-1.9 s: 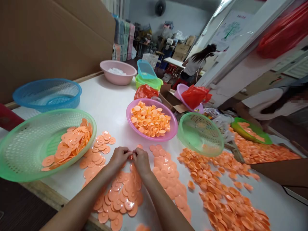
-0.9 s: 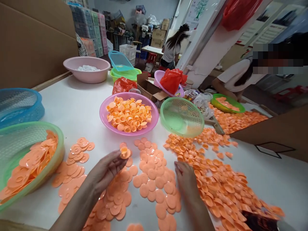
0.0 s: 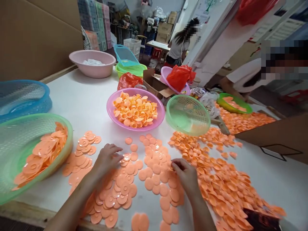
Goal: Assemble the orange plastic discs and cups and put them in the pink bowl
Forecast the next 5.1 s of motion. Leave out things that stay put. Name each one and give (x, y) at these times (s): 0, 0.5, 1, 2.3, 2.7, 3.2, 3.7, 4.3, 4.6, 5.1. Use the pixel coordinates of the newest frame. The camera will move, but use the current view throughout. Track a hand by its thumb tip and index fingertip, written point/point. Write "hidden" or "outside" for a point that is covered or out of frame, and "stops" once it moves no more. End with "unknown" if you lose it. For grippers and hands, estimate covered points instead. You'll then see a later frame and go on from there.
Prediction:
orange plastic cup: (171, 164) (129, 147) (124, 147) hidden hidden hidden hidden hidden hidden hidden
orange plastic disc: hidden hidden hidden (123, 154) (120, 154) stops
orange plastic cup: hidden hidden hidden (175, 143) (133, 149) (120, 152) (118, 154) hidden hidden hidden
orange plastic cup: hidden hidden hidden hidden hidden hidden hidden hidden (186, 159) (160, 155)
left hand: (122, 155)/(124, 151) (121, 150)/(122, 145) (120, 145)/(122, 146) (122, 157)/(123, 153) (118, 156)/(120, 152) (117, 151)/(121, 150) (113, 148)/(117, 148) (116, 155)/(117, 152) stops
right hand: (174, 164)/(172, 163) (131, 146)/(130, 148) (125, 145)/(123, 148) (172, 143)/(172, 144) (137, 150)/(135, 151) (121, 153)/(118, 157) (121, 154)/(118, 158) (189, 149)/(186, 149) (186, 157)/(183, 156) (179, 158)/(178, 160)

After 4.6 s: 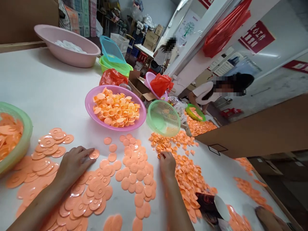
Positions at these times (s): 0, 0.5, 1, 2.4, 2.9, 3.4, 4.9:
orange plastic disc: (94, 154) (94, 154) (92, 155) (111, 124) hidden hidden hidden
orange plastic cup: (160, 156) (138, 153) (109, 149) (112, 123) hidden hidden hidden
left hand: (93, 156)/(94, 150) (92, 156)/(93, 152) (92, 157)/(94, 151) (112, 123)/(107, 121) unknown
right hand: (160, 154)/(158, 153) (154, 155)/(153, 157) (113, 152)/(110, 155) (152, 152)/(147, 150) (151, 141)/(149, 142) (153, 117)/(150, 115) (134, 161)/(133, 162)

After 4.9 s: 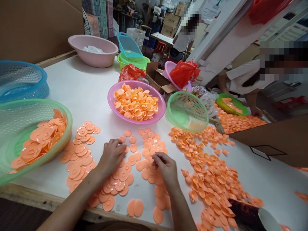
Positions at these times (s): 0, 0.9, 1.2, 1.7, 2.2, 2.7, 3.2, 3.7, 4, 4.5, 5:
orange plastic cup: (154, 158) (129, 154) hidden hidden hidden hidden hidden hidden hidden hidden hidden
orange plastic cup: hidden hidden hidden hidden (189, 180) (135, 152) (124, 151) (123, 150) hidden hidden hidden
left hand: (125, 152)/(128, 150) (126, 152)/(129, 155) (128, 152)/(129, 156) (113, 151)/(114, 151) (123, 151)/(124, 150) (119, 155)/(122, 152) (118, 156)/(123, 149) (121, 149)/(124, 150) (123, 147)/(123, 151) (122, 164)/(125, 161) (118, 148)/(119, 146)
right hand: (154, 154)/(153, 155) (130, 159)/(126, 159) (130, 159)/(126, 159) (149, 116)/(147, 112) (196, 181)/(193, 179) (138, 154)/(135, 158) (128, 153)/(123, 156) (123, 154)/(119, 156) (125, 154)/(121, 157) (163, 113)/(164, 108) (181, 168)/(181, 167)

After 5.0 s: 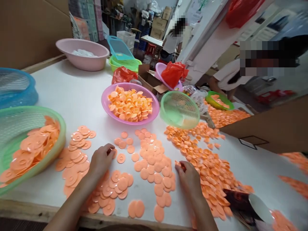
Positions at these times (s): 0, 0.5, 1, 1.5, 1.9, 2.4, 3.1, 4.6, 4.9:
orange plastic disc: (114, 153) (120, 158) (119, 158) hidden hidden hidden hidden hidden hidden
orange plastic cup: (177, 165) (133, 156) (122, 157) (121, 159) hidden hidden hidden hidden hidden
orange plastic disc: hidden hidden hidden hidden (112, 155) (118, 156) (119, 157) hidden hidden
orange plastic cup: hidden hidden hidden hidden hidden (179, 178) (121, 156) hidden hidden
orange plastic disc: hidden hidden hidden hidden hidden hidden hidden (119, 161) (120, 155)
left hand: (115, 151)/(116, 148) (118, 160)/(121, 153) (118, 157)/(123, 154) (120, 153)/(121, 155) (110, 156)/(112, 150) (118, 157)/(120, 153) (119, 157)/(120, 154) (117, 162)/(120, 158) (119, 155)/(119, 151)
right hand: (177, 164)/(177, 163) (135, 153)/(136, 155) (124, 159)/(120, 162) (123, 159)/(120, 163) (148, 124)/(146, 122) (183, 179)/(183, 174) (122, 156)/(118, 160) (190, 173)/(185, 172) (183, 186)/(182, 184)

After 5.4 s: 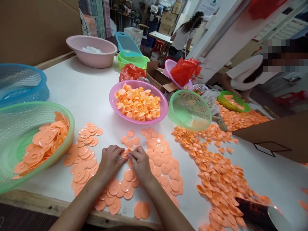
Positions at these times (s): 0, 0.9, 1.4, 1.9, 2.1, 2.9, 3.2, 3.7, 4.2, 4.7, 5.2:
orange plastic disc: hidden hidden (135, 165) (130, 158) (129, 156) (128, 156) (127, 155) hidden hidden hidden hidden
orange plastic cup: hidden hidden hidden (199, 186) (181, 170) (129, 155) (128, 154) hidden hidden hidden hidden
orange plastic cup: hidden hidden hidden hidden hidden hidden hidden hidden hidden (192, 196) (185, 194)
left hand: (126, 156)/(126, 152) (125, 150)/(125, 153) (130, 164)/(133, 162) unknown
right hand: (130, 153)/(127, 155) (127, 156)/(124, 159) (167, 127)/(164, 123) (204, 190)/(201, 184) (182, 170)/(179, 167) (131, 155)/(130, 156) (130, 155)/(130, 158) (172, 115)/(173, 110) (199, 191)/(198, 181) (193, 181)/(191, 185) (191, 191)/(189, 187)

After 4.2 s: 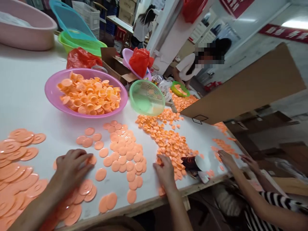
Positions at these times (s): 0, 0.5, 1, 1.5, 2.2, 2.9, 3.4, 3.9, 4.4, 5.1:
orange plastic disc: (92, 160) (91, 161) (87, 162) (88, 161) (85, 163) hidden hidden hidden hidden hidden
orange plastic cup: hidden (152, 170) (147, 171) (151, 170) (87, 161) (87, 163) hidden hidden hidden hidden
orange plastic disc: hidden hidden hidden hidden hidden hidden hidden (86, 168) (87, 161) (90, 161)
orange plastic cup: hidden hidden hidden hidden (152, 163) (152, 163) (155, 164) (157, 166) (146, 160) (145, 152)
left hand: (90, 162)/(93, 159) (86, 164)/(89, 156) (86, 163)/(88, 157) (85, 164)/(87, 159) (85, 163)/(87, 159) (84, 159)/(85, 163) (83, 186)/(89, 182) (80, 165)/(86, 158) (85, 163)/(89, 158) (85, 163)/(89, 159)
right hand: (158, 164)/(157, 156) (152, 158)/(152, 162) (151, 166)/(150, 164) (151, 167)/(149, 165) (92, 159)/(91, 163) (92, 160)/(89, 162) (120, 119)/(118, 115) (159, 163)/(157, 163) (153, 162)/(150, 155) (145, 150)/(143, 149)

